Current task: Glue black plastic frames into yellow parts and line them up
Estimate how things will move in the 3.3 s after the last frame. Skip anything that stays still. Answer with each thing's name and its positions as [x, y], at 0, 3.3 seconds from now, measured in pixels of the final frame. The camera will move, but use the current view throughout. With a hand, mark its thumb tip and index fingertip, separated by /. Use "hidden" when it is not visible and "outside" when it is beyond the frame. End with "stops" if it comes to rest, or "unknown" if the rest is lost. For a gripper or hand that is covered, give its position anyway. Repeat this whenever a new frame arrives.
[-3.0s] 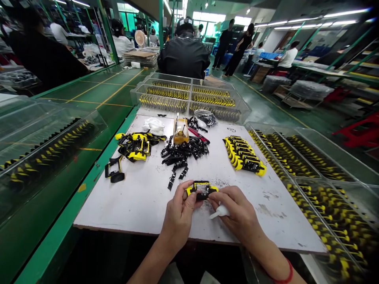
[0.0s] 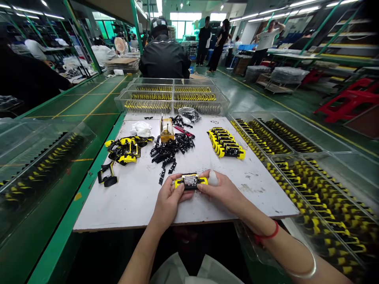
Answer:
yellow and black toy car body: [190, 181] [179, 188]
small white glue bottle: [213, 178] [179, 162]
left hand: [185, 183]/[183, 176] [177, 195]/[170, 179]
right hand: [199, 185]/[198, 181] [174, 171]/[177, 167]

